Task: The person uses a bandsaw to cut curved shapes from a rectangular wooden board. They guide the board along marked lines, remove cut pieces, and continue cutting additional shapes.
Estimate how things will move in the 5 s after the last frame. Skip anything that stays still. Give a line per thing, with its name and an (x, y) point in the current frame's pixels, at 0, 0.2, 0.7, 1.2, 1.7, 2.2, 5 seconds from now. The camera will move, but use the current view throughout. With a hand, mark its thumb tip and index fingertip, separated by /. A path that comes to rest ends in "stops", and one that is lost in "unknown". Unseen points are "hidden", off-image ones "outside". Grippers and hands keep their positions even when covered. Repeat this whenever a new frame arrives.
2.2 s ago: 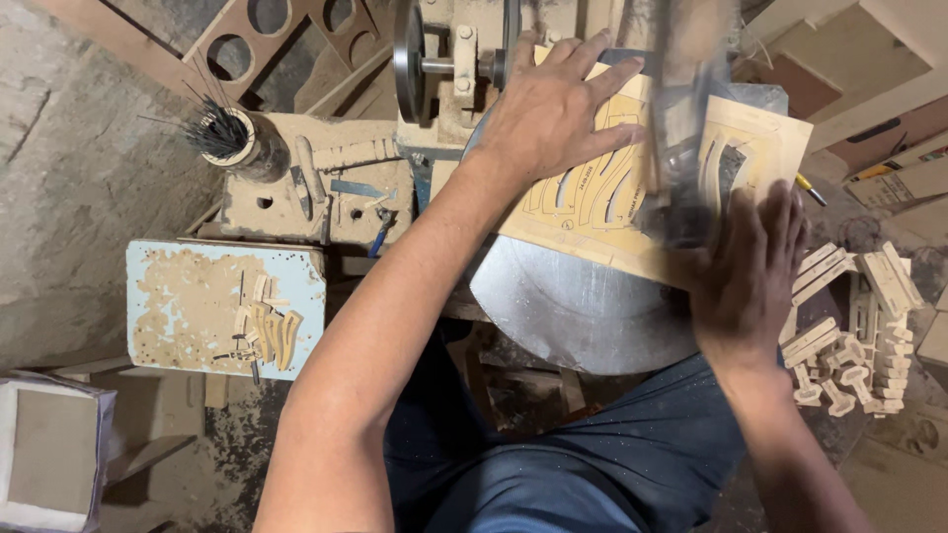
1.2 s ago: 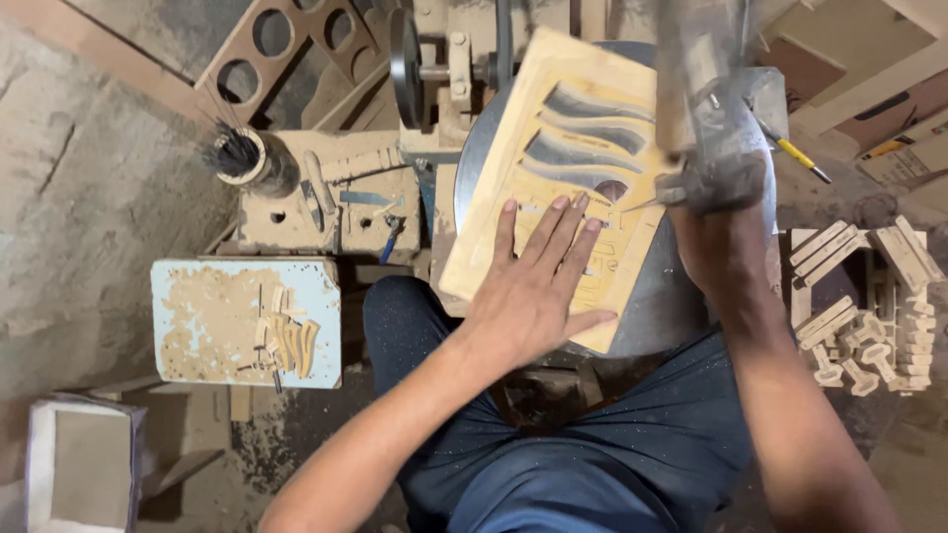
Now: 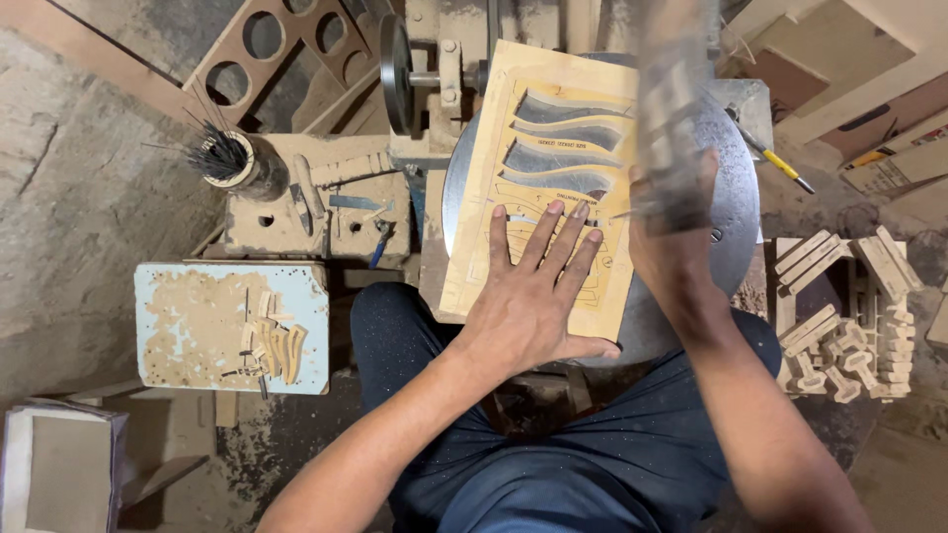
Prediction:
rectangular wooden board with curved cutouts: (554, 195) (550, 195) (555, 191) (580, 196) (568, 206) (582, 193) (591, 190)
left hand: (615, 357)/(589, 230) (621, 355)/(590, 229) (625, 351)/(592, 225) (550, 202)/(496, 120) (540, 189)/(483, 82) (520, 221)/(523, 169) (683, 388)/(690, 366)
right hand: (639, 183)/(642, 164) (638, 185)/(644, 180) (770, 134)/(743, 156) (520, 347)/(520, 309) (477, 304)/(435, 312) (533, 331)/(470, 330) unknown

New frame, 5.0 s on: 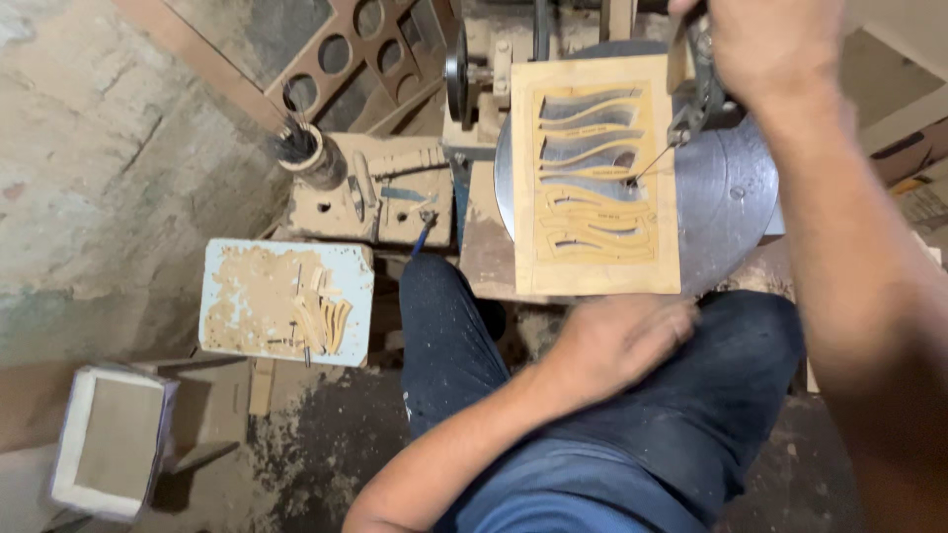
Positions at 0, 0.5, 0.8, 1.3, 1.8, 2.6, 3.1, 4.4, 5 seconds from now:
rectangular wooden board with curved cutouts: (595, 175) (595, 175) (595, 175) (582, 180) (661, 177) (487, 154) (622, 199) (609, 209) (638, 214)
saw upper arm with metal blade clamp: hidden (693, 58) (706, 46) outside outside outside outside (613, 63) (638, 40)
left hand: (670, 335)/(676, 317) (664, 190)/(660, 181) (668, 187)/(665, 172) (518, 217)/(484, 185) (530, 183)/(537, 168) (553, 181)/(563, 195) (553, 146)/(545, 153) (613, 144)/(605, 134) (612, 310)/(635, 242)

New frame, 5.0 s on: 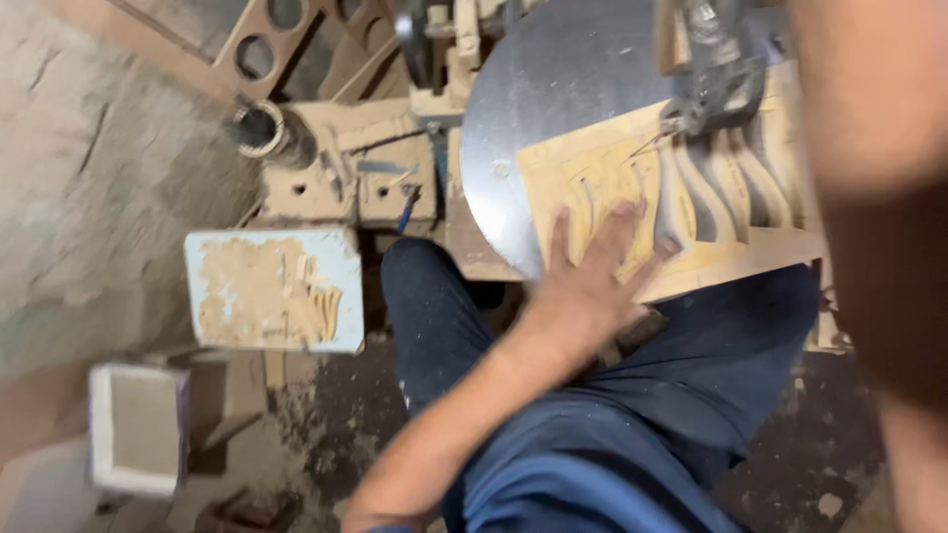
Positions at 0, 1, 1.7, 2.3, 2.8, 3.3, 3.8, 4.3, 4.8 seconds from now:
rectangular wooden board with curved cutouts: (674, 192) (586, 182) (579, 181) (583, 178) (577, 180) (577, 180) (576, 180) (578, 179) (596, 196)
left hand: (646, 313)/(673, 238) (629, 129)/(631, 61) (628, 128)/(629, 60) (628, 126)/(626, 58) (622, 127)/(619, 72) (620, 121)/(620, 72) (626, 121)/(625, 61) (627, 120)/(625, 61) (652, 125)/(646, 63)
right hand: (757, 141)/(771, 104) (710, 199)/(727, 164) (646, 221)/(679, 158) (646, 215)/(677, 153) (657, 216)/(682, 157) (655, 218)/(678, 152) (651, 215)/(679, 158) (652, 212)/(677, 157) (682, 213)/(689, 170)

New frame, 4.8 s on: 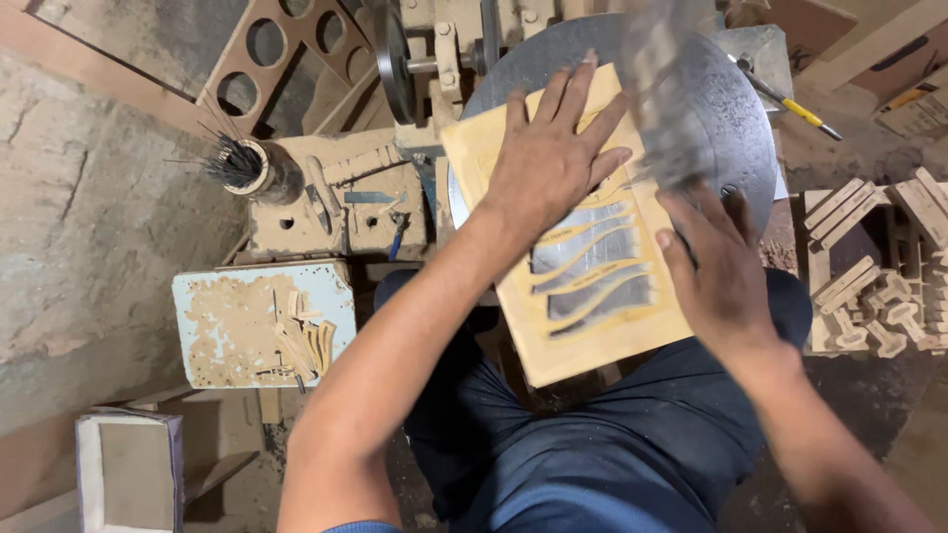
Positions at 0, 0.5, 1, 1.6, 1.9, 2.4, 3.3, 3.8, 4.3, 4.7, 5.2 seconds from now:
rectangular wooden board with curved cutouts: (575, 222) (623, 250) (630, 241) (632, 231) (632, 226) (628, 221) (631, 202) (631, 194) (624, 185) (627, 181) (628, 172)
left hand: (627, 153)/(619, 93) (601, 169)/(588, 109) (595, 161)/(578, 99) (591, 166)/(565, 104) (585, 174)/(569, 113) (581, 173)/(560, 114) (576, 169)/(544, 118) (575, 164)/(539, 114) (571, 159)/(527, 114) (571, 156)/(527, 111) (567, 150)/(523, 108)
right hand: (659, 240)/(664, 197) (709, 227)/(716, 184) (679, 308)/(704, 267) (724, 267)/(733, 229) (735, 253)/(749, 212) (736, 234)/(754, 197) (744, 197)/(756, 155) (745, 180)/(757, 137) (741, 155)/(750, 111) (742, 156)/(749, 111) (742, 142)/(746, 95)

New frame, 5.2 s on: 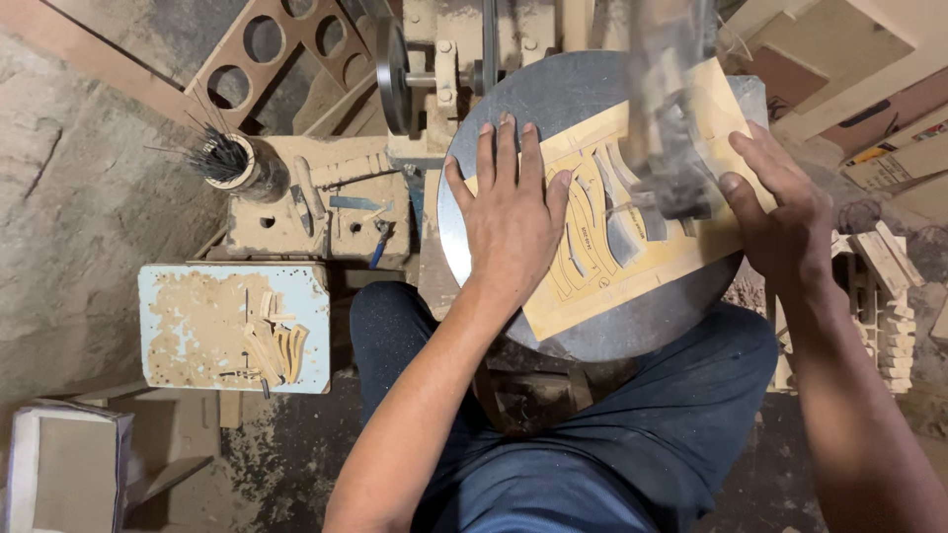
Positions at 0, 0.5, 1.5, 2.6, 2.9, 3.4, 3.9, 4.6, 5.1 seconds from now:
rectangular wooden board with curved cutouts: (622, 201) (621, 197) (623, 182) (640, 177) (641, 174) (645, 173) (654, 177) (644, 154) (580, 161)
left hand: (564, 175)/(524, 128) (562, 167)/(524, 121) (566, 144)/(540, 102) (588, 121)/(571, 77) (593, 118)/(577, 75) (598, 109)/(586, 68) (616, 110)/(607, 62) (579, 108)/(556, 63) (577, 228)/(567, 181)
right hand: (731, 183)/(739, 139) (729, 179)/(740, 137) (741, 181)/(754, 143) (754, 196)/(768, 165) (752, 197)/(769, 159) (749, 213)/(766, 179) (748, 219)/(757, 197) (623, 248)/(673, 209) (640, 230)/(646, 177)

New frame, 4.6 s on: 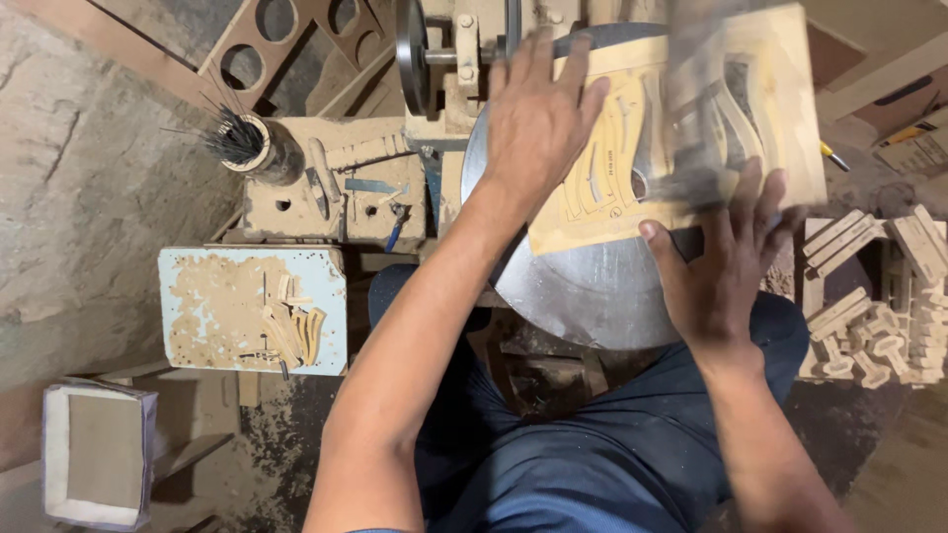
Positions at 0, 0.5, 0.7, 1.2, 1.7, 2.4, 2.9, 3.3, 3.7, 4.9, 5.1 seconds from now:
rectangular wooden board with curved cutouts: (670, 133) (603, 140) (605, 139) (614, 131) (590, 137) (565, 206) (579, 249) (580, 247) (577, 244) (582, 235) (582, 236)
left hand: (604, 84)/(581, 36) (598, 209)/(589, 160) (595, 203)/(591, 158) (603, 190)/(604, 152) (612, 179)/(596, 145) (635, 159)/(621, 94) (619, 207)/(627, 150) (623, 219)/(623, 144) (620, 218)/(620, 144) (622, 204)/(611, 132) (621, 203)/(608, 131)
right hand: (643, 231)/(698, 191) (663, 213)/(672, 157) (667, 204)/(683, 145) (671, 198)/(681, 158) (640, 222)/(669, 164) (671, 214)/(692, 191) (683, 198)/(733, 130) (683, 296)/(712, 252) (673, 291)/(701, 245) (696, 259)/(707, 217) (697, 257)/(708, 216)

